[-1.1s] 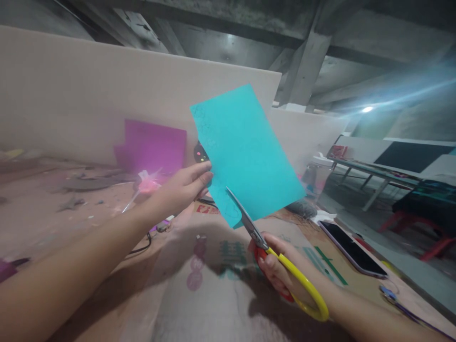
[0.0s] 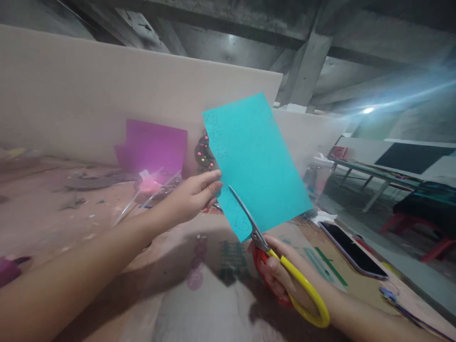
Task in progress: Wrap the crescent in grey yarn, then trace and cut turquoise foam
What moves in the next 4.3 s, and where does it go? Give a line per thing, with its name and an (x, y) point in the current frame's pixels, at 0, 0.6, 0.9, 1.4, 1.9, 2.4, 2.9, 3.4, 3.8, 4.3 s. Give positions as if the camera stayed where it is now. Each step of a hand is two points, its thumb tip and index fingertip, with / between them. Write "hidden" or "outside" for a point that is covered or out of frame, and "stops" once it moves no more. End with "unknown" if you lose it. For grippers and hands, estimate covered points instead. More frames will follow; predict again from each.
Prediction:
large turquoise foam sheet: (257, 161) (259, 169) (261, 170) (243, 174) (245, 178) (248, 174) (257, 191) (241, 210) (258, 237) (258, 237)
scissors with yellow and red handles: (272, 255) (272, 255) (272, 255) (271, 255) (271, 260) (269, 261) (267, 258) (257, 265) (242, 304) (237, 327)
small turquoise foam strip: hidden (240, 222) (241, 225) (242, 228) (237, 242) (238, 243) (233, 242) (199, 247) stops
left hand: (223, 185)/(220, 193) (229, 190)/(230, 197) (231, 194)/(231, 202) (233, 196)/(234, 200) (229, 205)/(227, 209) (226, 207)/(220, 211) (222, 209)/(230, 190) (213, 166)/(221, 180) (233, 193)/(230, 197) (242, 206)/(239, 197)
right hand: (265, 256)/(252, 254) (266, 253)/(255, 262) (267, 254)/(257, 263) (266, 257)/(251, 255) (264, 264)/(250, 262) (262, 266)/(248, 262) (256, 262)/(254, 265) (242, 284)/(243, 274) outside/(241, 320) outside/(237, 321)

